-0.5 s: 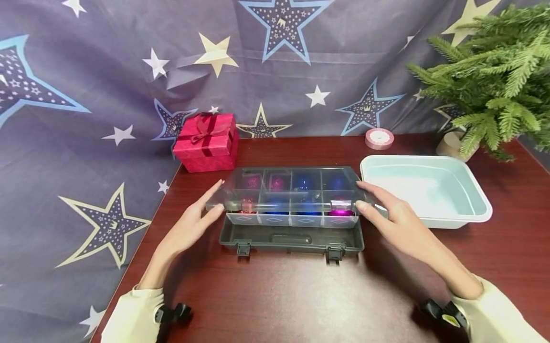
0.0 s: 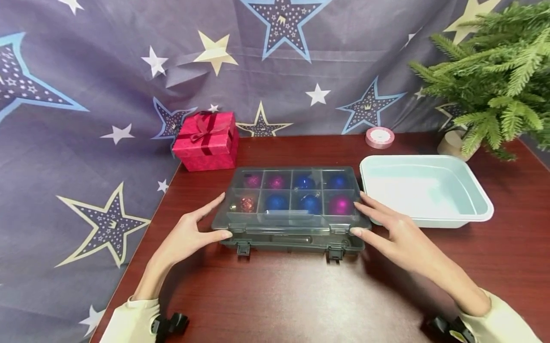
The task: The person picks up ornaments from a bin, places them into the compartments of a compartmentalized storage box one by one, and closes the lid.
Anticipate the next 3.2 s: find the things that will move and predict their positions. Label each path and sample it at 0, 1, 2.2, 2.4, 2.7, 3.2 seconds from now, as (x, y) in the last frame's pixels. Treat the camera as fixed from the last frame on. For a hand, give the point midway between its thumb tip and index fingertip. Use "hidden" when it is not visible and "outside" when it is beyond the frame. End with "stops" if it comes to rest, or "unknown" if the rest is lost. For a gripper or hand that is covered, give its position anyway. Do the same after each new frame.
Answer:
left hand: (223, 213) (228, 227) (229, 233) (230, 230) stops
right hand: (348, 217) (345, 231) (340, 233) stops

